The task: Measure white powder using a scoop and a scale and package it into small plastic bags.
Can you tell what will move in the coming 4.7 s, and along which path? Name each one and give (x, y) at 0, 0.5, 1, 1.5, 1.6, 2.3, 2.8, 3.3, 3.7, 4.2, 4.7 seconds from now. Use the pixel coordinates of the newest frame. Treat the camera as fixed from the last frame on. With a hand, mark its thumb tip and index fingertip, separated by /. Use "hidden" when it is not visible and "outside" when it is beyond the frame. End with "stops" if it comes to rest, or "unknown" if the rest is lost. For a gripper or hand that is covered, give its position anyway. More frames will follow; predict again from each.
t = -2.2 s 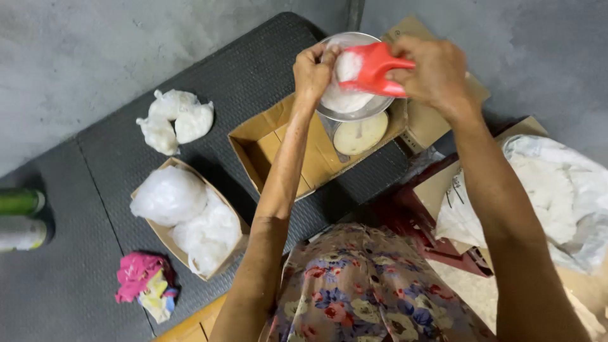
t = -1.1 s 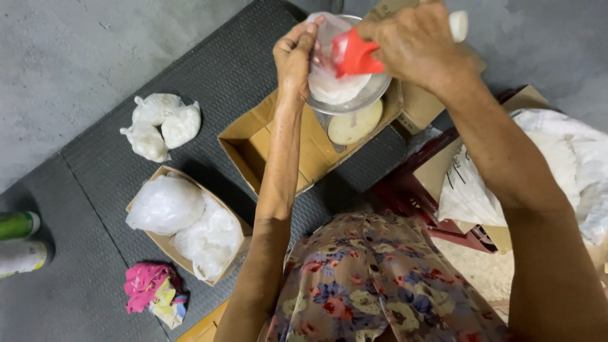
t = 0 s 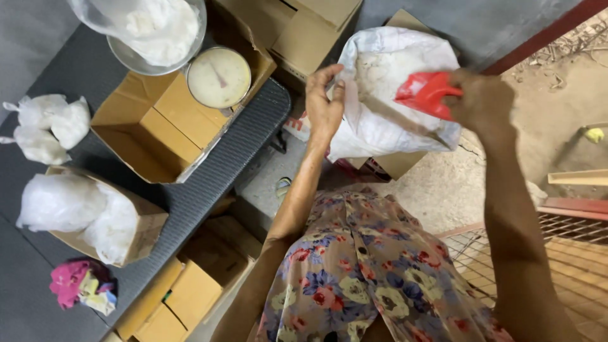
red plastic scoop: (429, 94) (419, 82) (408, 101) (407, 95) (404, 93) (302, 54) (120, 17) (62, 17) (135, 24) (372, 92) (347, 105)
small plastic bag of white powder: (157, 27) (157, 27) (157, 27) (157, 27) (157, 27) (157, 27) (157, 24) (154, 44) (120, 32) (98, 48) (98, 48)
left hand: (339, 83)/(338, 68) (356, 88)/(350, 74) (361, 89)/(352, 72) (343, 94)/(332, 80) (338, 101)/(326, 86) (251, 95)/(235, 73) (58, 14)/(38, 9) (53, 11)/(67, 6) (50, 15)/outside (129, 31)/(82, 18) (347, 68)/(350, 62)
right hand: (442, 101)/(451, 87) (425, 89)/(431, 75) (418, 106)/(424, 93) (423, 103)/(434, 95) (422, 100)/(431, 91) (346, 57)/(354, 55) (163, 12)/outside (118, 20)/(103, 3) (187, 32)/(189, 24) (407, 98)/(410, 95) (367, 66)/(369, 43)

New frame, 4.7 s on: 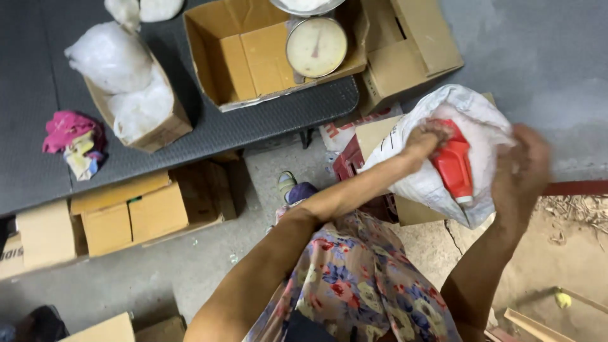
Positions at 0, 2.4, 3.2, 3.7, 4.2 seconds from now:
small plastic bag of white powder: (306, 4) outside outside outside outside
left hand: (447, 131)/(455, 129) outside outside (292, 26)/outside (309, 29)/outside

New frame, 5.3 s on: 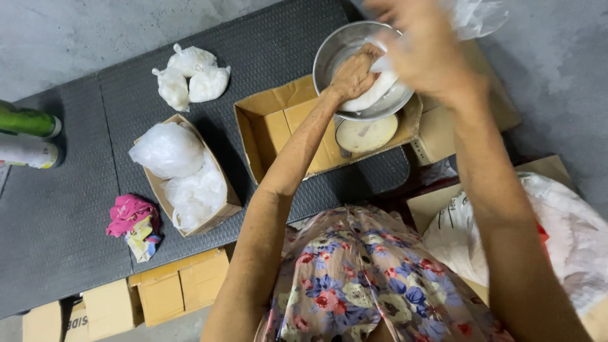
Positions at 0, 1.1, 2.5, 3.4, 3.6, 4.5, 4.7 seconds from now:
small plastic bag of white powder: (375, 85) (370, 82) (257, 140) (276, 138) (276, 137) (279, 153) (276, 152)
left hand: (377, 73)/(383, 57) (381, 78)/(376, 65) (253, 138)/(255, 137) (277, 147)/(279, 145) (278, 147)/(279, 143) (274, 154)/(277, 149) (274, 151)/(276, 147)
right hand: (390, 37)/(390, 8) (430, 35)/(424, 43) (261, 143)/(264, 145) (273, 155)/(270, 146) (273, 154)/(271, 149) (278, 146)/(279, 143) (274, 147)/(277, 147)

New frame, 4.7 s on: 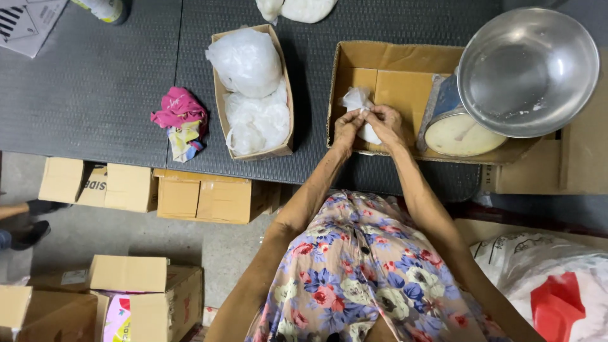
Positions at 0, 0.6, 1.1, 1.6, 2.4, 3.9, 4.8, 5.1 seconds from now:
small plastic bag of white powder: (365, 118) (366, 110) (372, 112) (377, 102) (255, 11) hidden (208, 41) (208, 41)
left hand: (362, 116)/(366, 111) (364, 121)/(364, 115) (371, 114)/(365, 108) (376, 117)/(368, 103) (289, 32)/(296, 33) (263, 136)/(267, 129) (248, 140)/(246, 132) (240, 121)/(241, 109)
right hand: (367, 112)/(369, 113) (370, 121)/(377, 115) (378, 130)/(381, 106) (383, 99)/(383, 95) (297, 18)/(295, 13) (303, 126)/(298, 123) (273, 107)/(274, 104) (270, 113)/(271, 108)

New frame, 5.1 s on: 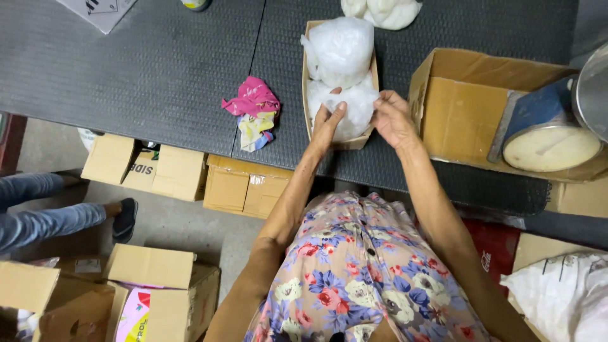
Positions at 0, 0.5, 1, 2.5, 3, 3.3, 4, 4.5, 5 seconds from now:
empty clear plastic bag: (350, 106) (343, 106) (337, 102) (340, 99) (368, 78) (366, 93) (369, 92) (374, 90) (375, 97)
left hand: (343, 107)/(341, 95) (318, 88)/(323, 89) (312, 83)/(323, 85) (323, 113)/(319, 94) (342, 85)/(345, 77) (362, 85)/(363, 81) (340, 100)/(341, 95) (341, 67)/(344, 57) (367, 73)/(364, 64)
right hand: (378, 101)/(380, 96) (377, 97)/(379, 90) (356, 106)/(360, 90) (353, 101)/(358, 92) (397, 71)/(401, 68) (372, 106)/(374, 101) (416, 77)/(416, 76) (403, 112)/(405, 107) (390, 83)/(390, 85)

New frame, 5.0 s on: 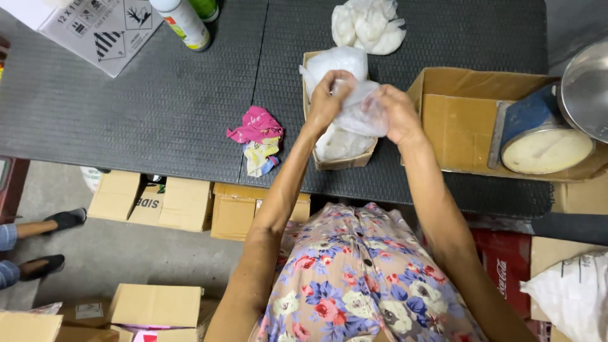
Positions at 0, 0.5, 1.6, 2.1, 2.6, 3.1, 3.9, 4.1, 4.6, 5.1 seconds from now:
empty clear plastic bag: (361, 108) (359, 105) (345, 115) (347, 115) (348, 117) (355, 111) (572, 164) outside outside outside
left hand: (351, 87)/(349, 80) (327, 94)/(336, 92) (323, 98)/(330, 97) (324, 114)/(323, 104) (322, 113)/(323, 103) (328, 110)/(334, 94) (541, 153)/(564, 131) (605, 161)/outside outside outside
right hand: (374, 95)/(374, 97) (399, 85)/(388, 85) (364, 117)/(360, 116) (383, 100)/(370, 99) (376, 108)/(371, 107) (388, 111)/(387, 99) (576, 196)/outside outside outside outside

